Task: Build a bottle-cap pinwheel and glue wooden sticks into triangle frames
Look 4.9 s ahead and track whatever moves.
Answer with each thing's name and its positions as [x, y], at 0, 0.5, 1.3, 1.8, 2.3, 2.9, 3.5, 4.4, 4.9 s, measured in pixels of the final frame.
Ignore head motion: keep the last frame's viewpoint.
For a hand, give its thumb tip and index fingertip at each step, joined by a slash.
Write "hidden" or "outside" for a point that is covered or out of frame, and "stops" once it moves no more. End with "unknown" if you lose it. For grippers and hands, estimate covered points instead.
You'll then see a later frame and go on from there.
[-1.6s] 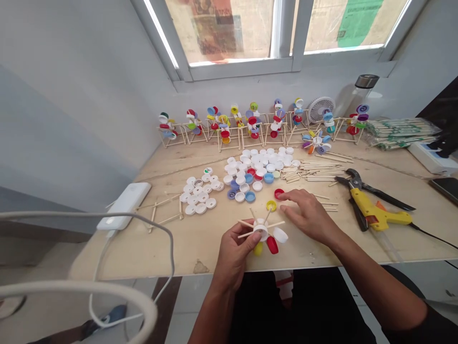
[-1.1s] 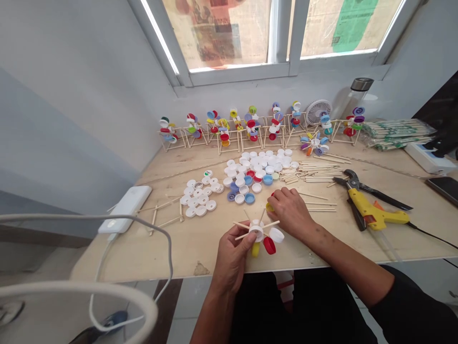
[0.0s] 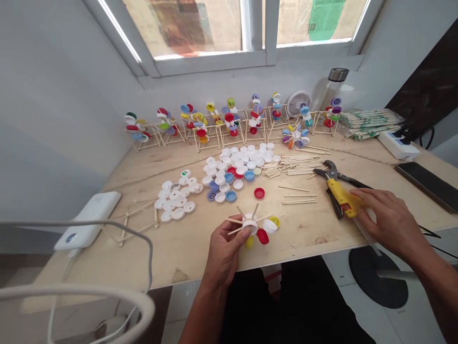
bottle-cap pinwheel with wooden spokes: [249, 225] [251, 226] [248, 229] [248, 230] [248, 229] [247, 228] [247, 228] [238, 228] [235, 226]
yellow hot glue gun: [342, 198] [343, 198] [301, 255] [297, 250] [297, 249] [296, 248] [296, 246] [340, 238] [347, 197]
left hand: [250, 228]/[245, 219] [254, 230]/[246, 220] [253, 235]/[243, 226] [252, 238]/[244, 225] [250, 236]/[243, 226] [249, 236]/[242, 225] [249, 236]/[241, 225] [243, 231]/[233, 224] [236, 230]/[229, 222]
right hand: [358, 208]/[349, 194] [354, 208]/[347, 196] [292, 255]/[294, 255] [287, 251]/[295, 253] [288, 249]/[298, 255] [289, 249]/[297, 253] [290, 246]/[297, 250] [318, 234]/[321, 226] [350, 200]/[342, 196]

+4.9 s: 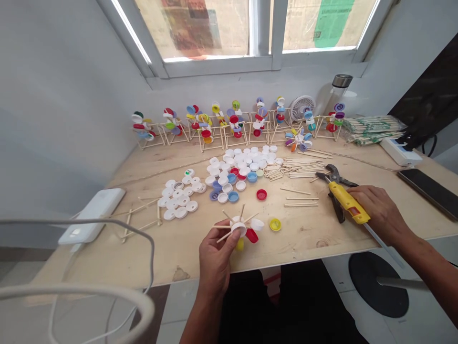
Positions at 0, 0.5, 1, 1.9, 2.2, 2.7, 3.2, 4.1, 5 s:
bottle-cap pinwheel with wooden spokes: [238, 226] [237, 226] [240, 225] [247, 230] [250, 232] [254, 234] [255, 236] [260, 242] [262, 237]
yellow bottle cap: [275, 225] [275, 225] [275, 225] [281, 218] [275, 221] [273, 225] [272, 230] [280, 240] [277, 246]
left hand: [239, 230]/[231, 222] [237, 228]/[231, 219] [243, 228]/[235, 220] [250, 235]/[244, 226] [254, 238]/[247, 229] [257, 242]/[250, 231] [258, 245]/[253, 232] [262, 248]/[253, 220] [256, 246]/[251, 226]
right hand: [351, 204]/[344, 200] [352, 204]/[345, 194] [326, 226]/[319, 209] [285, 227]/[276, 212] [279, 230]/[270, 213] [276, 233]/[266, 218] [275, 238]/[266, 225] [279, 232]/[267, 216] [267, 236]/[263, 207]

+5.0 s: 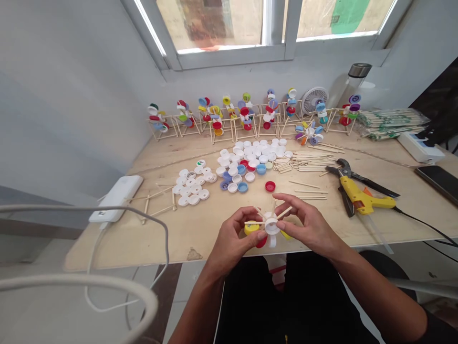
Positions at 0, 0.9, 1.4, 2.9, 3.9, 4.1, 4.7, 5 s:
bottle-cap pinwheel with wooden spokes: [270, 224] [253, 226] [242, 216] [254, 216] stops
yellow bottle cap: [286, 232] [271, 231] [262, 218] [271, 217] [270, 212] [269, 213] stops
red bottle cap: [270, 186] [270, 186] [269, 185] [278, 208] stops
yellow hot glue gun: [358, 196] [358, 196] [358, 196] [357, 196] [330, 235] [313, 242] [299, 242] [299, 241]
left hand: [266, 231]/[260, 213] [255, 231]/[251, 223] [242, 214]/[241, 208] [256, 219]/[248, 212] [261, 223]/[251, 216] stops
right hand: [276, 223]/[272, 197] [284, 191]/[280, 183] [270, 189]/[270, 186] [379, 208]/[369, 190] [319, 237]/[317, 226] [302, 243]/[300, 233] [292, 239]/[296, 243] [292, 238]/[298, 243]

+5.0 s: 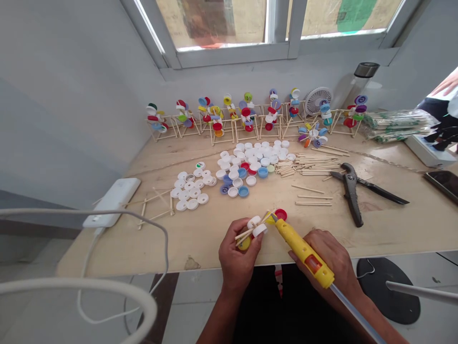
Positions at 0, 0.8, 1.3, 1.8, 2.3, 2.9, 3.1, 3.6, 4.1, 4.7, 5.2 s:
bottle-cap pinwheel with wooden spokes: [258, 226] [257, 227] [257, 229] [256, 230] [250, 225] [251, 225] [251, 224] [252, 224] [249, 224] [260, 223] [261, 224]
red bottle cap: [281, 215] [281, 215] [281, 215] [281, 215] [281, 215] [281, 215] [281, 215] [281, 215] [280, 215] [290, 219] [281, 217]
yellow hot glue gun: [305, 254] [306, 252] [308, 254] [304, 257] [376, 228] [368, 202] [370, 201] [369, 205] stops
left hand: [260, 234]/[252, 222] [261, 234]/[252, 224] [261, 237]/[253, 226] [260, 238]/[251, 228] [255, 230]/[245, 223] [253, 229]/[245, 222] [254, 229]/[245, 223] [254, 230]/[245, 222] [250, 228]/[244, 221] [261, 229]/[255, 218] [263, 230]/[257, 220]
right hand: [297, 250]/[303, 256] [297, 250]/[307, 257] [300, 251]/[307, 257] [302, 256]/[303, 260] [359, 229]/[366, 220] [373, 206]/[363, 198] [376, 207]/[364, 196] [368, 217]/[362, 199] [279, 219]/[280, 213] [291, 228]/[286, 211] [282, 224]/[276, 210]

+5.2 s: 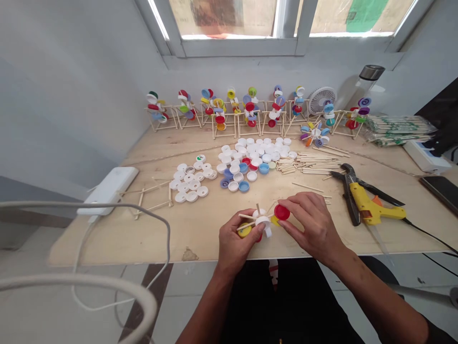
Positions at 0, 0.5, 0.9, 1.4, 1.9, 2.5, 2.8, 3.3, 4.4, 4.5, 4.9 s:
bottle-cap pinwheel with wooden spokes: [261, 219] [263, 221] [263, 221] [260, 220] [253, 220] [259, 225] [260, 227] [272, 239] [230, 217] [227, 216] [223, 214]
yellow bottle cap: [275, 220] [276, 223] [276, 223] [276, 223] [274, 225] [279, 232] [280, 233] [287, 255] [243, 228] [241, 227] [237, 225]
red bottle cap: [282, 212] [283, 214] [283, 215] [279, 212] [272, 210] [279, 216] [281, 217] [297, 241] [252, 216] [250, 215] [245, 212]
left hand: [263, 224]/[258, 215] [265, 229]/[260, 216] [264, 230]/[260, 217] [261, 226]/[255, 216] [252, 223]/[250, 213] [258, 228]/[255, 215] [259, 230]/[257, 218] [277, 251]/[274, 238] [228, 220]/[226, 211] [226, 219]/[225, 212] [222, 217]/[224, 212]
right hand: [283, 219]/[277, 205] [281, 222]/[278, 211] [281, 223]/[278, 212] [287, 224]/[281, 202] [287, 224]/[279, 203] [289, 224]/[280, 204] [291, 223]/[282, 205] [277, 248]/[267, 221] [254, 194]/[251, 187] [251, 193]/[248, 186] [243, 193]/[247, 188]

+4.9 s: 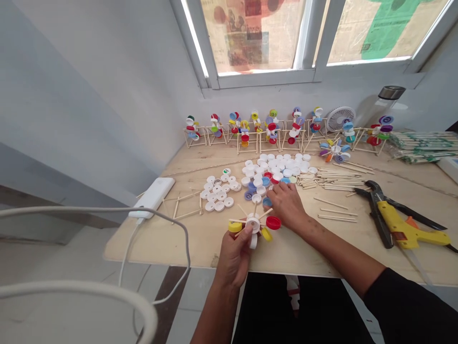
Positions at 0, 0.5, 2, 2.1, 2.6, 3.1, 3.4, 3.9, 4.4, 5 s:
bottle-cap pinwheel with wooden spokes: [253, 224] [269, 225] [280, 230] [282, 230] stops
yellow bottle cap: [266, 234] [282, 237] [290, 238] [292, 238] hidden hidden hidden hidden hidden hidden
red bottle cap: [273, 223] [289, 226] [297, 227] stops
blue bottle cap: [267, 203] [290, 216] stops
yellow hot glue gun: [399, 226] [399, 226] [393, 245] [372, 257] [339, 262] [337, 262] [336, 261] [337, 259] stops
left hand: [253, 226]/[252, 221] [270, 227]/[266, 221] [282, 235]/[271, 224] [283, 236]/[273, 226] [285, 238]/[277, 229] stops
right hand: [267, 205]/[270, 200] [291, 220]/[289, 214] [381, 251]/[376, 236] [359, 261]/[354, 244] [327, 262]/[334, 266] [328, 261]/[333, 266] [330, 260]/[336, 267] [333, 259]/[335, 266] [329, 260]/[335, 266] [333, 256]/[337, 264]

